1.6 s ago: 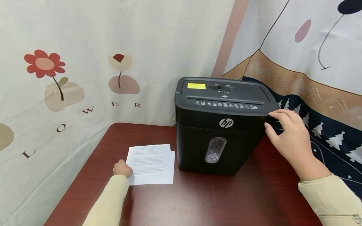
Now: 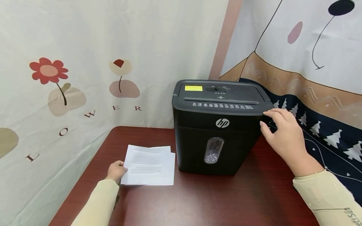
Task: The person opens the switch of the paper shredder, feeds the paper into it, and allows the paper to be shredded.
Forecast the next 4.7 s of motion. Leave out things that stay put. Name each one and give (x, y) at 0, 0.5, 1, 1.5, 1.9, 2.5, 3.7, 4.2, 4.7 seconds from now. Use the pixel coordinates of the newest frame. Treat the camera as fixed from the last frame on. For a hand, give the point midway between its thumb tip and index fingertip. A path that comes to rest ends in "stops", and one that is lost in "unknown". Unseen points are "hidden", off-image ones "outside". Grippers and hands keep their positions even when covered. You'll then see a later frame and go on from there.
printed white paper sheet: (145, 165) (144, 164) (141, 162) (140, 154) (136, 145) (133, 137) (147, 122) (166, 119) (190, 117)
left hand: (119, 169) (117, 169) (112, 167) (109, 162) (107, 156) (103, 150) (114, 134) (130, 128) (152, 122)

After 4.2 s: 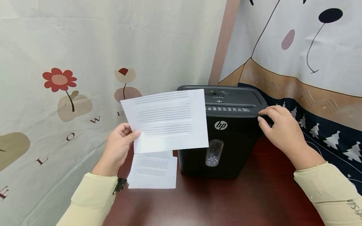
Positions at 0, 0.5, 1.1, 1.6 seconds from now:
printed white paper sheet: (167, 121) (190, 120) (205, 111) (211, 106)
left hand: (134, 130) (154, 124) (166, 115) (169, 109)
right hand: (256, 117) (254, 114) (247, 104) (245, 102)

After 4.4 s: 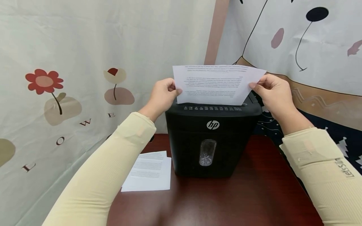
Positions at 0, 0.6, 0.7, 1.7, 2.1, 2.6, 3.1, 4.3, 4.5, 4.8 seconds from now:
printed white paper sheet: (214, 85) (214, 86) (214, 87) (213, 92) (212, 97) (211, 100) (209, 103) hidden hidden hidden
left hand: (176, 91) (176, 94) (176, 94) (177, 97) (176, 98) (175, 99) (174, 101) (156, 101) (149, 104) (138, 111)
right hand: (245, 85) (244, 87) (244, 87) (241, 96) (240, 98) (239, 101) (237, 105) (244, 108) (245, 109) (246, 111)

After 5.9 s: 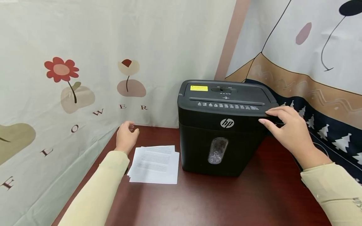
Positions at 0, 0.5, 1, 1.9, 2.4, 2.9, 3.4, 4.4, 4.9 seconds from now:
left hand: (130, 127) (125, 140) (129, 149) (132, 159) (131, 163) (131, 164) (131, 165) (130, 160) (129, 162)

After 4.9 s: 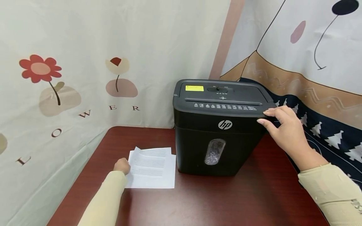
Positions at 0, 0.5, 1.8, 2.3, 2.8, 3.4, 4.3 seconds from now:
printed white paper sheet: (150, 168) (146, 168) (138, 161) (128, 154) (124, 147) (130, 138) (168, 118)
left hand: (121, 167) (118, 168) (106, 166) (96, 164) (91, 159) (93, 150) (127, 129)
right hand: (258, 118) (258, 118) (258, 118) (258, 118) (258, 119) (259, 119) (254, 111)

